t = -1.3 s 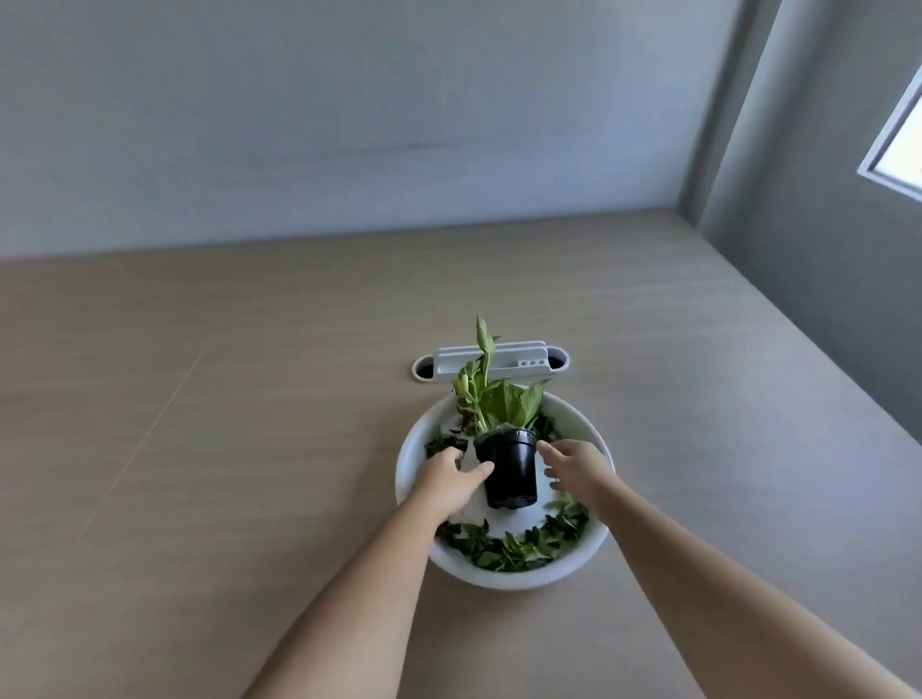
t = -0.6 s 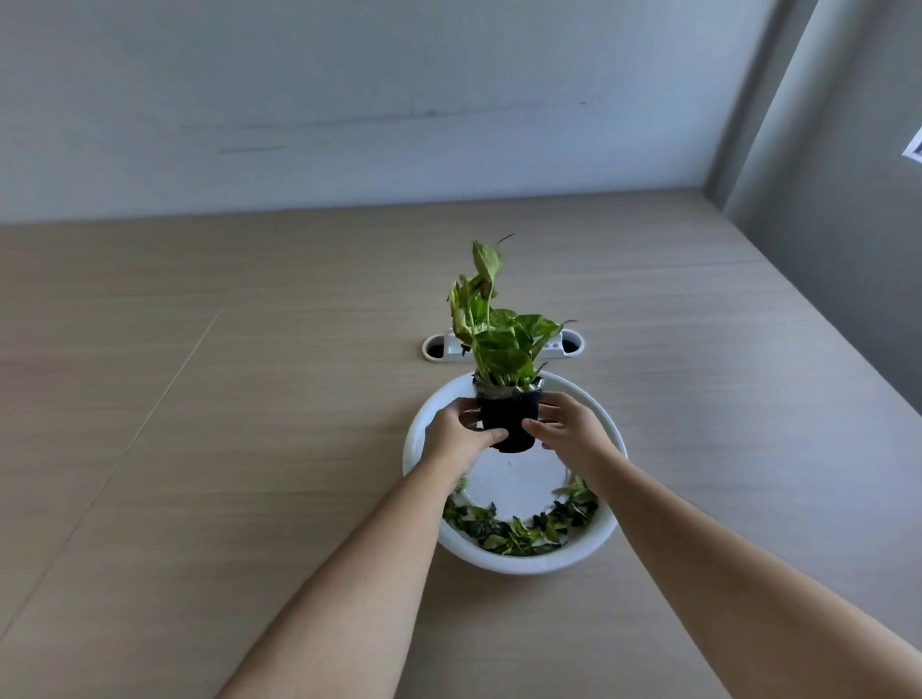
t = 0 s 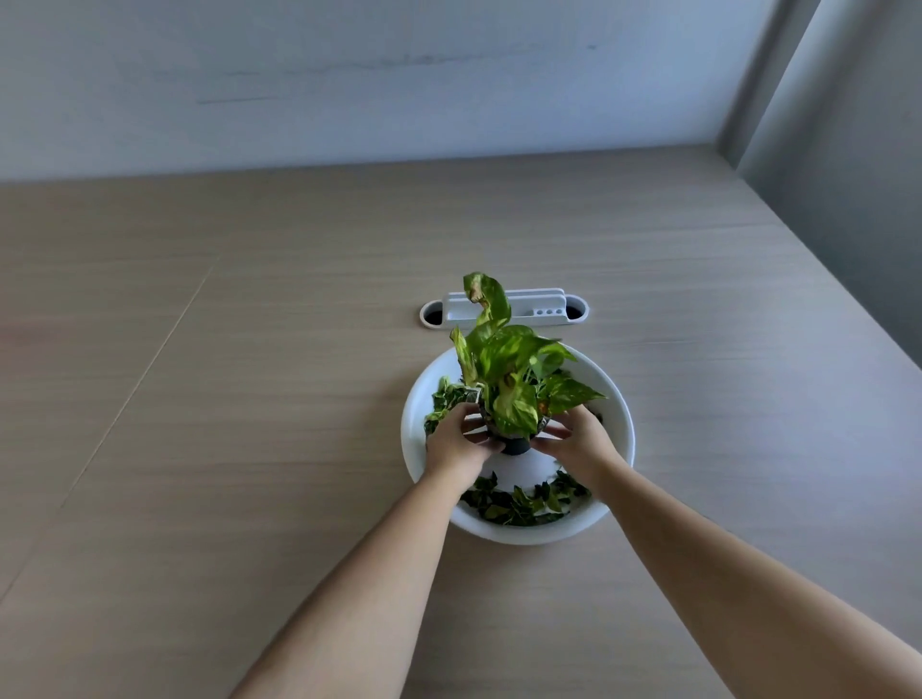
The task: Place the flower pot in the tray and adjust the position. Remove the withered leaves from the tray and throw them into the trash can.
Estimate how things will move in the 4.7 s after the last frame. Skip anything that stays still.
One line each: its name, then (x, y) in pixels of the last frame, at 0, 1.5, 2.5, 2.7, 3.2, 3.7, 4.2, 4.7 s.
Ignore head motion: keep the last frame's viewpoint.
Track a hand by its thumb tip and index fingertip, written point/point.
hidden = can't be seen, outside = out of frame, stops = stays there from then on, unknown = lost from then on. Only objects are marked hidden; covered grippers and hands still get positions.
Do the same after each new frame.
bunch of withered leaves: hidden (539, 490) outside outside hidden hidden hidden hidden
bunch of withered leaves: hidden (620, 481) outside outside hidden hidden hidden hidden
left hand: (500, 442)/(490, 414) (528, 489)/(539, 493) outside outside outside outside (484, 524)/(468, 498) (460, 483)/(475, 485)
right hand: (530, 446)/(540, 416) (637, 485)/(617, 488) outside outside outside outside (573, 530)/(568, 512) (531, 500)/(527, 495)

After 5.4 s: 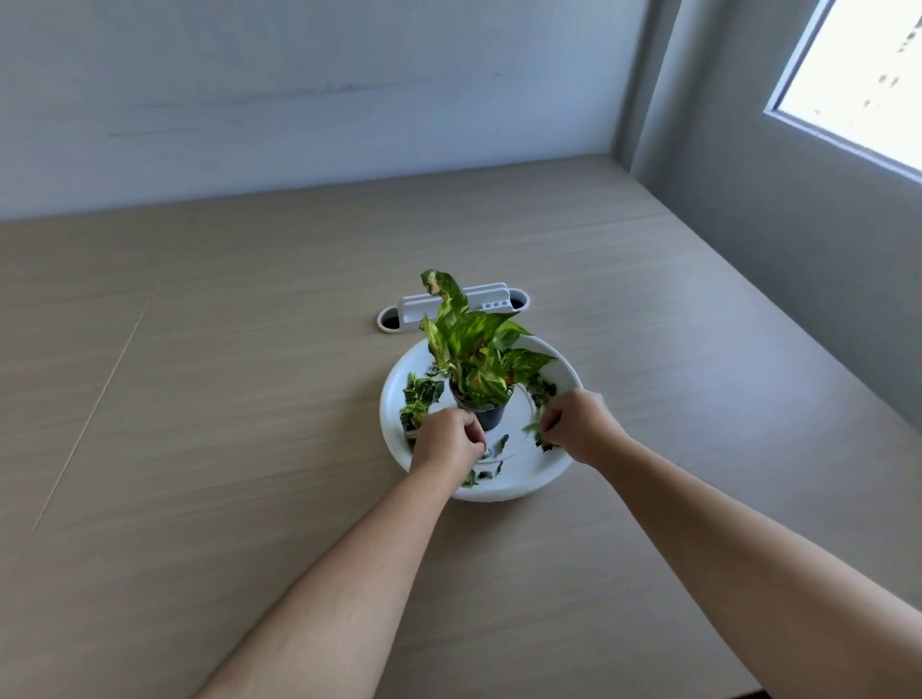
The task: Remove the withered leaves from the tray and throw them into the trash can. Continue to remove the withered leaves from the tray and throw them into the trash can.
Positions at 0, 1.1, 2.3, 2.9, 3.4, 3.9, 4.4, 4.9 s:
bunch of withered leaves: (483, 450) outside hidden hidden hidden hidden hidden hidden
bunch of withered leaves: (539, 429) outside hidden hidden hidden hidden hidden hidden
bunch of withered leaves: hidden hidden hidden hidden hidden (455, 461) (439, 436) (437, 436)
left hand: (473, 443)/(484, 445) outside outside (611, 525)/(603, 515) (481, 477)/(466, 454) (443, 457)/(456, 462) (435, 443)/(439, 443) (432, 444)/(436, 442)
right hand: (556, 430)/(544, 434) outside outside (797, 531)/(774, 526) (509, 469)/(496, 438) (500, 463)/(481, 458) (515, 448)/(500, 453) (500, 452)/(486, 456)

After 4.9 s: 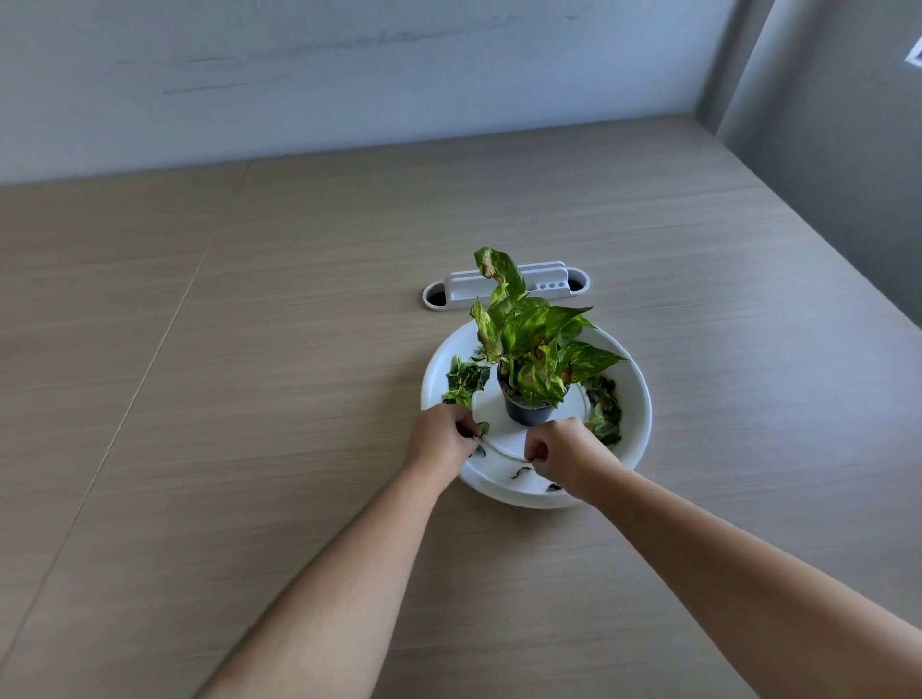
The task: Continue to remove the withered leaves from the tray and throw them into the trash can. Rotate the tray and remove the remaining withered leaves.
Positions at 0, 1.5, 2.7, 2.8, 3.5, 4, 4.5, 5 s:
bunch of withered leaves: (478, 429) (704, 503) outside outside hidden hidden hidden hidden
bunch of withered leaves: (533, 458) (830, 509) outside hidden hidden hidden hidden hidden
left hand: (473, 438)/(477, 435) (701, 495)/(722, 502) outside outside outside (688, 548)/(663, 501) (452, 491)/(469, 450) (447, 475)/(460, 457)
right hand: (546, 453)/(530, 455) (842, 518)/(835, 514) outside outside outside (869, 561)/(841, 538) (564, 510)/(537, 490) (560, 513)/(543, 488)

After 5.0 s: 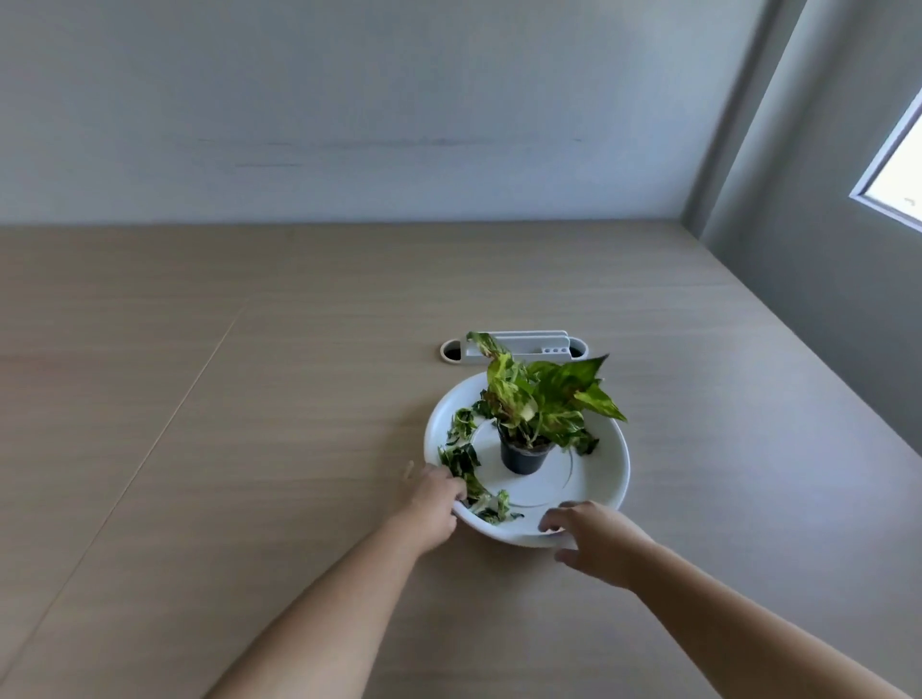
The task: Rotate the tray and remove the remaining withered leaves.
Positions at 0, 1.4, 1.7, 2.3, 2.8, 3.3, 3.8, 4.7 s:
bunch of withered leaves: hidden (493, 512) (498, 490) (841, 583) outside outside hidden hidden
bunch of withered leaves: hidden (541, 519) (553, 491) outside outside outside hidden hidden
left hand: (455, 506)/(467, 492) (480, 503)/(489, 509) (485, 486)/(491, 488) (816, 579)/(833, 583) outside outside outside (549, 529)/(546, 510)
right hand: (557, 548)/(541, 526) (558, 514)/(541, 515) (568, 493)/(558, 495) outside outside outside outside (668, 530)/(654, 531)

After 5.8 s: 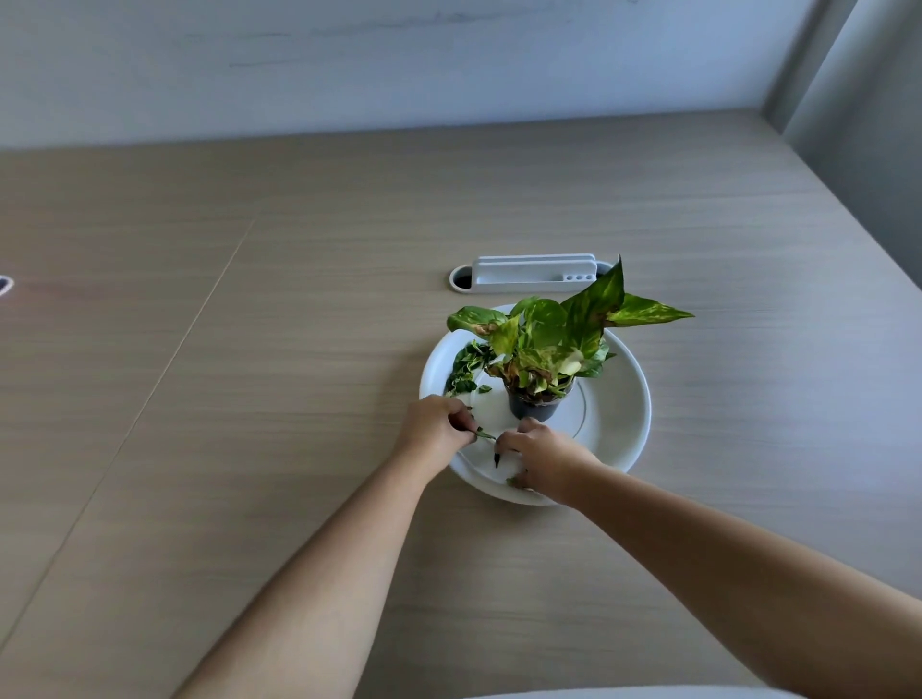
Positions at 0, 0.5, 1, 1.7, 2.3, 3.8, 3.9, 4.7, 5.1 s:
bunch of withered leaves: (480, 432) (475, 433) (465, 433) (474, 430) (480, 434) (493, 437) (510, 440) outside outside
bunch of withered leaves: (498, 454) (518, 451) (520, 472) (547, 445) (563, 433) (559, 439) (581, 434) hidden outside
left hand: (468, 435)/(473, 432) (464, 436)/(467, 432) (457, 436)/(458, 432) (462, 432)/(466, 427) (471, 436)/(472, 435) (482, 443)/(484, 442) (500, 447)/(502, 446) outside outside
right hand: (519, 472)/(499, 446) (531, 453)/(518, 444) (527, 455)/(513, 456) (555, 451)/(546, 448) (565, 438)/(564, 432) (559, 443)/(559, 436) (579, 443)/(583, 435) unknown

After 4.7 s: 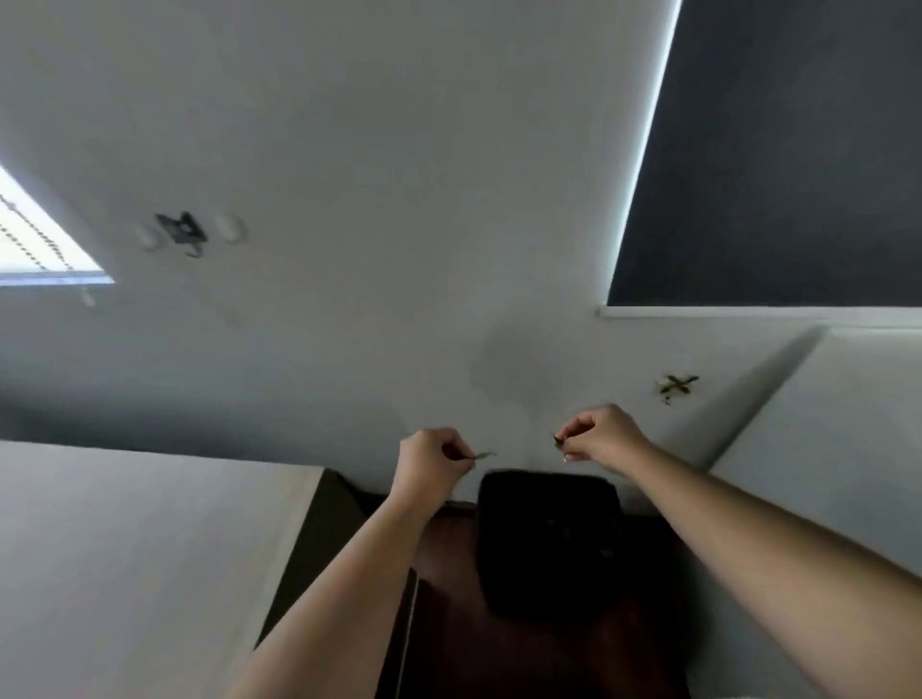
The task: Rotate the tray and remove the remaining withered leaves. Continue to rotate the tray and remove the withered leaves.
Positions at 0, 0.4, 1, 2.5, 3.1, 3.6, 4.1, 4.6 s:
bunch of withered leaves: (483, 455) (544, 536) hidden hidden hidden hidden hidden hidden
bunch of withered leaves: (559, 442) (607, 537) hidden hidden hidden hidden hidden hidden
left hand: (472, 466)/(471, 463) (532, 541)/(534, 536) (531, 484)/(523, 484) outside outside outside outside outside
right hand: (565, 455)/(560, 446) (613, 543)/(606, 537) (591, 507)/(589, 497) outside outside outside outside outside

